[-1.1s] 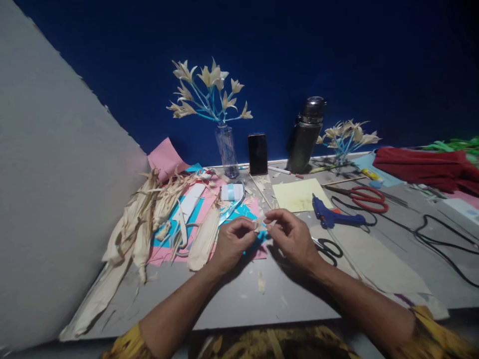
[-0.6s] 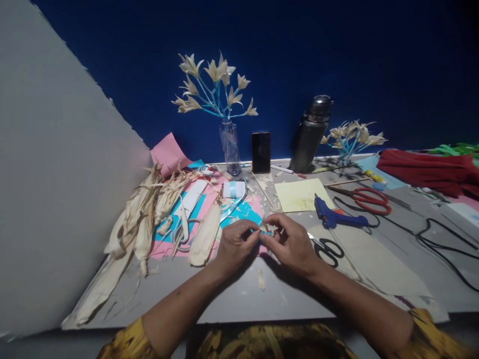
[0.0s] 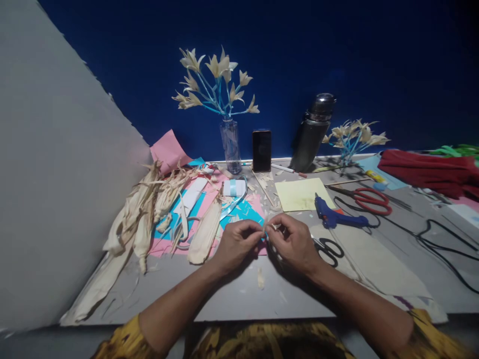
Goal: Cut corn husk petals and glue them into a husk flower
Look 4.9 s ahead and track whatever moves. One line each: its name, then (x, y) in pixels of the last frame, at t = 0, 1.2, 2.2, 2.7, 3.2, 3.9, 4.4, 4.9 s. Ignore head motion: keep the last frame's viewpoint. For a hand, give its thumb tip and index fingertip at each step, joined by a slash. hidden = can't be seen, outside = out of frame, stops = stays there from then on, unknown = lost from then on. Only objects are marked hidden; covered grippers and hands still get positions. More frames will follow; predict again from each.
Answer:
small corn husk flower: (265, 232) (262, 232) (264, 238) (284, 199) (287, 180) (304, 204) (310, 212) (304, 212)
blue hot glue gun: (332, 215) (332, 215) (329, 214) (328, 212) (342, 208) (381, 225) (372, 236) (366, 235)
left hand: (264, 234)/(264, 238) (267, 233)/(262, 236) (267, 238)/(265, 240) (292, 204)/(284, 201) (293, 188)/(284, 184) (303, 206)/(306, 210) (305, 214)/(311, 218) (301, 215)/(307, 219)
right hand: (269, 227)/(269, 232) (269, 229)/(271, 237) (345, 222)/(335, 213) (345, 220)/(339, 216) (358, 220)/(342, 207) (383, 240)/(367, 236) (368, 254)/(362, 245) (361, 250)/(363, 246)

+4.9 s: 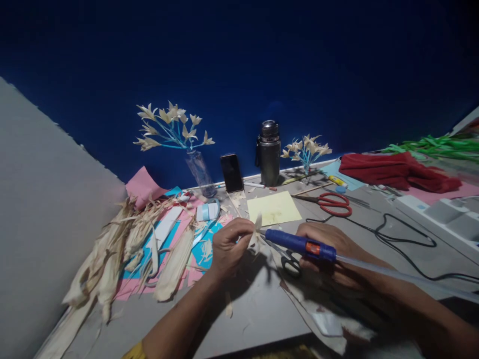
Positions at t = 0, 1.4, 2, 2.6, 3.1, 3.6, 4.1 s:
small corn husk flower: (255, 230) (253, 231) (250, 231) (251, 231) (248, 230) (244, 224) (247, 231)
blue hot glue gun: (299, 244) (297, 245) (297, 246) (294, 244) (301, 240) (294, 229) (314, 234)
right hand: (298, 260)/(304, 255) (298, 257)/(304, 254) (298, 255)/(302, 253) (295, 254)/(300, 254) (305, 243)/(303, 244) (308, 238)/(301, 233) (263, 230)/(257, 232)

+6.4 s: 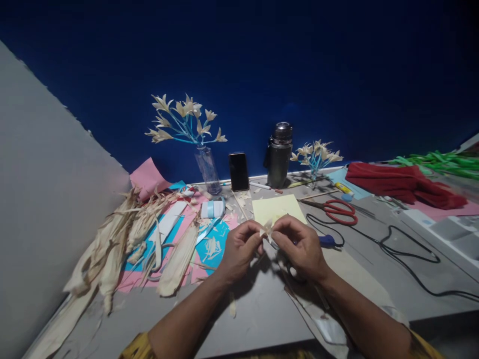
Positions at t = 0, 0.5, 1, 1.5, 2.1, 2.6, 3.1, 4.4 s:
left hand: (264, 233)/(263, 239) (262, 232)/(263, 239) (261, 232)/(263, 238) (262, 234)/(264, 240) (264, 235)/(265, 241) (268, 240)/(265, 241) (268, 237)/(264, 249) (265, 239)/(267, 250)
right hand: (272, 233)/(276, 238) (275, 230)/(281, 238) (275, 227)/(280, 238) (273, 235)/(277, 241) (278, 225)/(278, 240) (270, 241)/(272, 241) (269, 239)/(272, 243) (273, 238)/(273, 243)

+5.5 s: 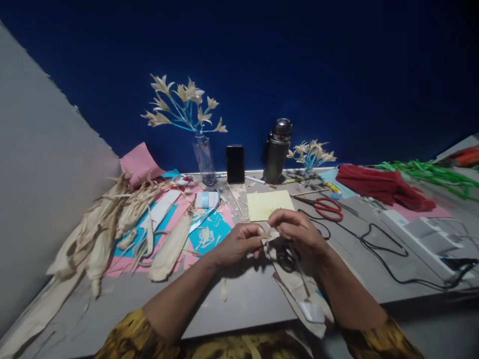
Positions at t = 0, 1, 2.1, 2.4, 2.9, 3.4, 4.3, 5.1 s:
left hand: (269, 241)/(262, 248) (270, 252)/(263, 258) (265, 236)/(260, 243) (265, 237)/(263, 241) (264, 236)/(257, 240) (267, 237)/(261, 243) (261, 234)/(256, 237) (259, 239)/(257, 238)
right hand: (278, 227)/(270, 227) (271, 235)/(270, 237) (266, 233)/(268, 234) (267, 234)/(268, 237) (266, 234)/(265, 235) (267, 232)/(270, 235) (271, 230)/(272, 233) (269, 230)/(270, 237)

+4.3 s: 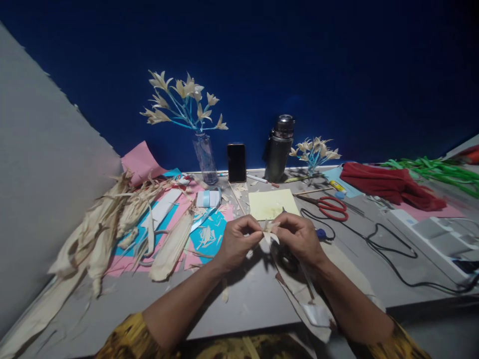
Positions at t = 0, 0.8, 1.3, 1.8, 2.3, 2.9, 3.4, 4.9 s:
small corn husk flower: (268, 232) (266, 237) (267, 242) (266, 231) (261, 226) (252, 218) (249, 214) (224, 194)
left hand: (264, 234)/(259, 237) (262, 238)/(259, 237) (262, 238)/(261, 242) (260, 236)/(260, 238) (255, 230)/(257, 232) (249, 222)/(248, 227) (250, 219)/(248, 224) (231, 199)/(225, 204)
right hand: (273, 229)/(275, 233) (272, 230)/(272, 237) (270, 236)/(268, 240) (272, 225)/(269, 231) (277, 217)/(277, 224) (280, 215)/(280, 221) (286, 199)/(285, 204) (286, 201)/(284, 205)

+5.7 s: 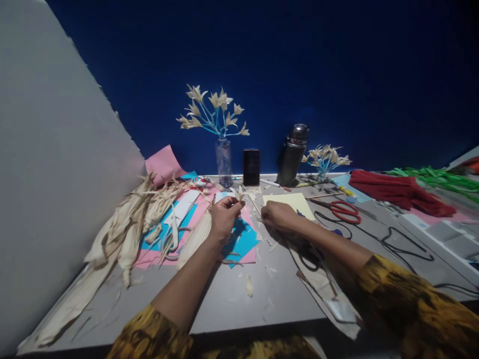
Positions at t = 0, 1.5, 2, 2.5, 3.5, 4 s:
small corn husk flower: (239, 195) (258, 216) (260, 214) (262, 218) (261, 216) (259, 212)
left hand: (245, 202)/(239, 208) (257, 217)/(254, 222) (260, 218)/(258, 221) (263, 222)/(261, 224) (262, 221)/(257, 223) (256, 215)/(254, 218)

